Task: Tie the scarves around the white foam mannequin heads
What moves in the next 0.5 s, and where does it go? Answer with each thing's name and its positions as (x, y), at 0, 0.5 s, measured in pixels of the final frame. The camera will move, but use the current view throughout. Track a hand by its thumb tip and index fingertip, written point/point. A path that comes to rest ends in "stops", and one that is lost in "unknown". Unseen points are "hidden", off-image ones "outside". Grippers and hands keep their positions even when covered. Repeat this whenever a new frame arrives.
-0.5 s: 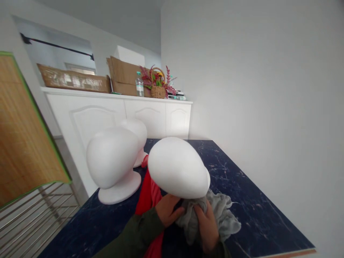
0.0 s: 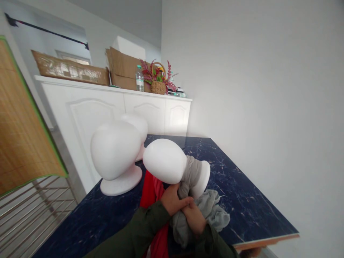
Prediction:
left hand: (188, 197)/(184, 184) (179, 200)/(186, 188)
right hand: (181, 202)/(177, 196) (200, 197)/(197, 205)

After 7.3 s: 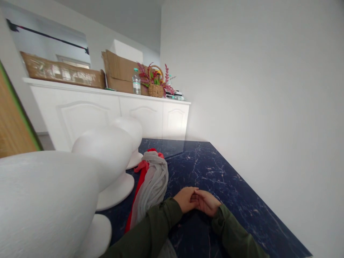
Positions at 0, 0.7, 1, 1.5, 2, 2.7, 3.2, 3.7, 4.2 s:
white foam mannequin head: (48, 209) (48, 209) (48, 209) (48, 209) (48, 209) (48, 209) (28, 235) (187, 161) (205, 164)
right hand: (194, 191)/(191, 195) (194, 204)/(189, 194) (196, 205)/(190, 195) (195, 206)/(189, 195) (195, 207)/(188, 195) (195, 206)/(191, 193) outside/(97, 211) (193, 213)/(213, 170) (209, 185)/(218, 172)

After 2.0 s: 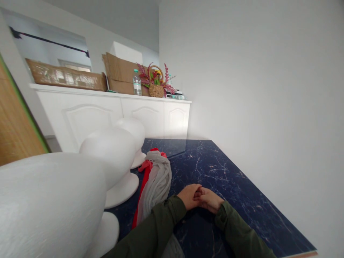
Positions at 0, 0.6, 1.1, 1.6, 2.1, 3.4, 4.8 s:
white foam mannequin head: (54, 209) (54, 209) (45, 229) (189, 158) (207, 161) stops
gray scarf: (156, 188) (156, 188) (156, 188) (156, 188) (156, 188) (160, 218) (204, 248)
right hand: (199, 202)/(192, 191) (198, 202)/(195, 189) outside/(106, 207) (196, 207)/(215, 166) (212, 182)/(220, 168) (169, 183)/(163, 189) outside

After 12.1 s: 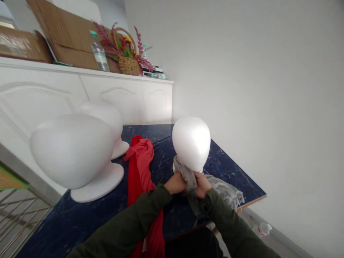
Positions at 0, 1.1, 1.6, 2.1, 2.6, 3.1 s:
gray scarf: (198, 190) (198, 191) (190, 176) (188, 173) (183, 173) (181, 172)
left hand: (186, 178)/(190, 180) (187, 181)/(189, 178) (174, 166)/(178, 162) (172, 157)/(176, 157) (171, 160)/(172, 156) (166, 163)/(168, 162)
right hand: (190, 170)/(184, 169) (193, 180)/(194, 181) (202, 173)/(202, 174) (199, 172)/(198, 168) (202, 175)/(201, 174) (204, 171)/(195, 164)

